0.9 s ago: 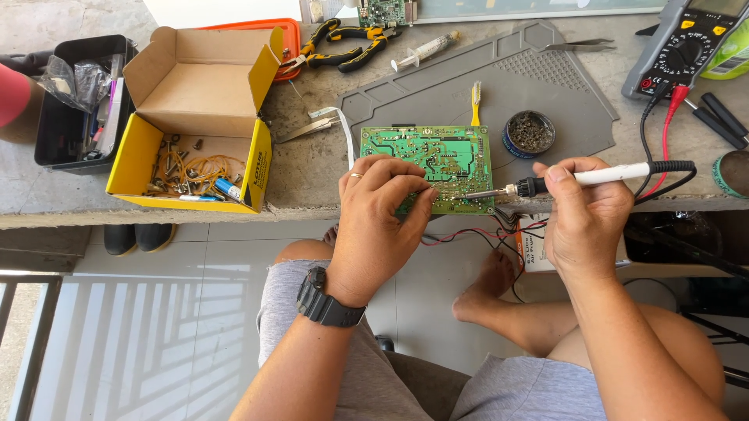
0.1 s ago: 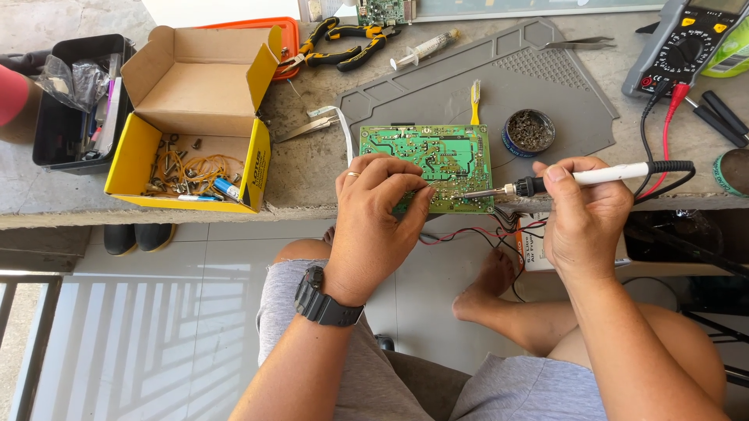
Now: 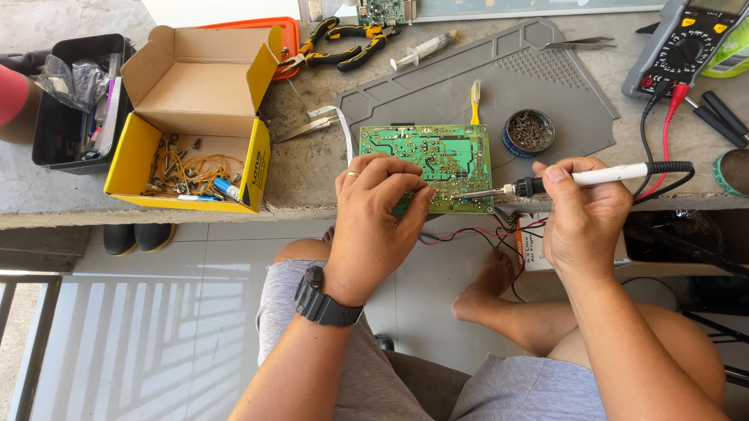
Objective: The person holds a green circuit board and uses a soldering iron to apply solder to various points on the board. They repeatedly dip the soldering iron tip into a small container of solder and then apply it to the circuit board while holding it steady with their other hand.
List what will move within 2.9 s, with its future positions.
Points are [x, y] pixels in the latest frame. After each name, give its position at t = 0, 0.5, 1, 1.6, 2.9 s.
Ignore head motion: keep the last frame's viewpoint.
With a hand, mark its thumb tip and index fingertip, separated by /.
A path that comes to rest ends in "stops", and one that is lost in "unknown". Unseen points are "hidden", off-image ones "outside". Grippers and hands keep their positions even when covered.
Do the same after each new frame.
left hand: [431, 190]/[426, 191] [405, 173]/[403, 178] [378, 164]/[372, 171] stops

